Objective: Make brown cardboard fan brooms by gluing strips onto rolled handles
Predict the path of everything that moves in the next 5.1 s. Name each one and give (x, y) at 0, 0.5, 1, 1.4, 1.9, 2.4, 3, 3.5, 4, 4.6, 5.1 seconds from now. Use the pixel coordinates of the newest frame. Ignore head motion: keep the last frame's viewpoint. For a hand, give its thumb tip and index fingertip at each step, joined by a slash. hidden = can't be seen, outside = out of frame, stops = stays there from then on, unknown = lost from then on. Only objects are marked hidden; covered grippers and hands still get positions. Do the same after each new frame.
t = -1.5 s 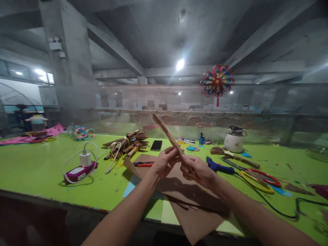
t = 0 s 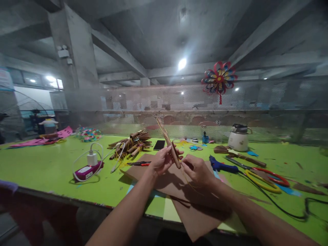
brown cardboard fan broom: (170, 143) (175, 143) (175, 144) (167, 140) (178, 139) (177, 140) (167, 135) (164, 135) (172, 137) (169, 139) (175, 141)
thin yellow string: (184, 174) (173, 174) (171, 180) (172, 176) (176, 179) (180, 181) (179, 176) (177, 172) (175, 179) (178, 185) (179, 185)
left hand: (172, 148)/(176, 147) (174, 148)/(180, 143) (175, 148)/(179, 144) (168, 145)/(171, 143) (181, 149)/(182, 145) (181, 148)/(182, 147) (171, 142)/(173, 140) (166, 140)/(169, 140) (173, 145)/(176, 144) (172, 145)/(172, 144) (178, 148)/(178, 147)
right hand: (183, 164)/(181, 168) (176, 180)/(178, 187) (174, 191)/(176, 197) (178, 175)/(186, 184) (181, 167)/(181, 169) (183, 166)/(183, 169) (177, 170)/(177, 174) (175, 176)/(171, 182) (173, 187)/(169, 195) (190, 156)/(189, 162) (178, 160)/(176, 163)

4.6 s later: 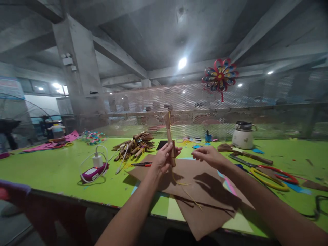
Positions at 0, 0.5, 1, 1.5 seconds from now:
brown cardboard fan broom: (170, 139) (176, 141) (179, 142) (181, 143)
left hand: (173, 145)/(174, 144) (179, 148)/(179, 146) (182, 150)/(183, 149) (183, 151)/(186, 152)
right hand: (192, 155)/(192, 161) (180, 160)/(178, 162) (181, 162)/(179, 165) (182, 160)/(182, 165)

